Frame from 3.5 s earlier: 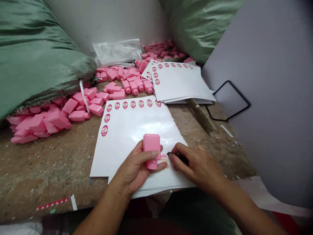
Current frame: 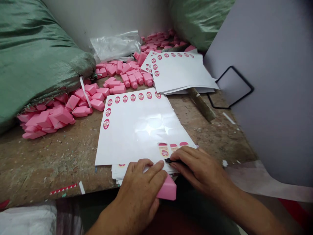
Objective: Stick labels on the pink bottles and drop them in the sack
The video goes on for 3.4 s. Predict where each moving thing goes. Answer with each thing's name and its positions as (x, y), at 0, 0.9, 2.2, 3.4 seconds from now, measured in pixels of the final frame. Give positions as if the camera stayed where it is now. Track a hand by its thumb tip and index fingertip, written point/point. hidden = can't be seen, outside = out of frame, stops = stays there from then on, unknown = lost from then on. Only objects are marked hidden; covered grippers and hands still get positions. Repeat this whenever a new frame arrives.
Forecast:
black tweezers: (171, 161) (167, 160) (166, 156) (193, 142)
pink and cream label sticker: (164, 149) (164, 149) (161, 148) (172, 130)
left hand: (147, 194)/(167, 176) (148, 195)/(167, 176) (149, 195)/(168, 177) (156, 204)/(168, 177)
right hand: (175, 159)/(173, 163) (172, 159)/(170, 162) (173, 154)/(163, 151) (190, 143)/(181, 136)

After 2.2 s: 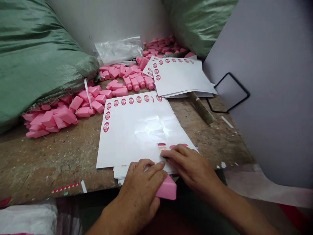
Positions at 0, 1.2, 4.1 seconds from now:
pink plastic bottle: (165, 188) (166, 192) (118, 173)
black tweezers: (167, 157) (193, 143) hidden
pink and cream label sticker: (162, 148) (173, 131) hidden
left hand: (150, 194)/(168, 177) (157, 202)/(169, 177) (100, 158)/(115, 150)
right hand: (174, 154)/(164, 152) (191, 144)/(182, 137) unknown

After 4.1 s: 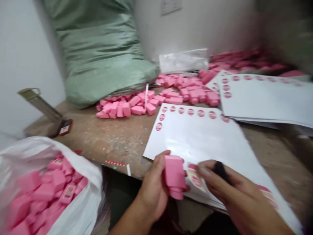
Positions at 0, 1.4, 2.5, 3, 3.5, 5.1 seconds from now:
pink plastic bottle: (175, 176) (189, 183) (190, 191) (155, 184) hidden hidden
black tweezers: hidden (216, 181) (212, 178) (246, 180) (225, 191) hidden
pink and cream label sticker: hidden (194, 183) (190, 189) (155, 180) hidden hidden
white sticker sheet: (205, 144) (205, 144) (205, 144) (205, 144) (200, 142) (216, 168)
left hand: (162, 153)/(171, 152) (177, 162)/(180, 157) (211, 200)/(188, 167) (145, 171)/(143, 162) (117, 175)/(107, 154) (171, 146)/(153, 127)

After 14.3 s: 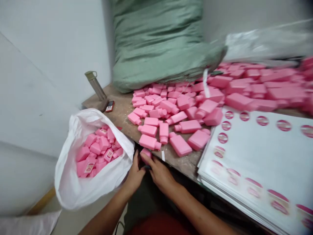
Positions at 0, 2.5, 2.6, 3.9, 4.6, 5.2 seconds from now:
black tweezers: hidden (254, 220) (269, 229) outside outside outside
pink plastic bottle: (149, 142) (149, 142) (149, 142) (149, 142) (168, 136) (244, 177)
left hand: (146, 169)/(143, 151) (143, 149)/(141, 141) (145, 150)/(143, 141) (231, 199)/(243, 182) (189, 132)/(177, 123) (290, 183)/(273, 168)
right hand: (152, 170)/(140, 155) (235, 210)/(219, 194) (246, 215)/(226, 194) outside outside outside

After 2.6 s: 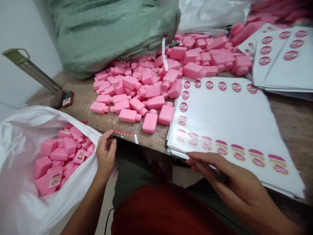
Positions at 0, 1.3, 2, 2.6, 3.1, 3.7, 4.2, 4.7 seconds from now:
black tweezers: (218, 174) outside (294, 146) (249, 149) (247, 148) (245, 148) (251, 150) (247, 150)
pink plastic bottle: (129, 116) (129, 116) (139, 118) (205, 136) (203, 137) (198, 135) stops
left hand: (116, 140)/(113, 131) (192, 158)/(199, 141) (150, 109)/(139, 101) (228, 132)/(217, 123) (223, 131)/(212, 122) (211, 124)/(208, 123) stops
right hand: (202, 169)/(188, 158) (303, 151)/(280, 138) (281, 142)/(262, 140) (247, 143)/(241, 147) (243, 143)/(238, 148) (238, 141)/(240, 147) (245, 144)/(240, 148) (238, 145)/(238, 149)

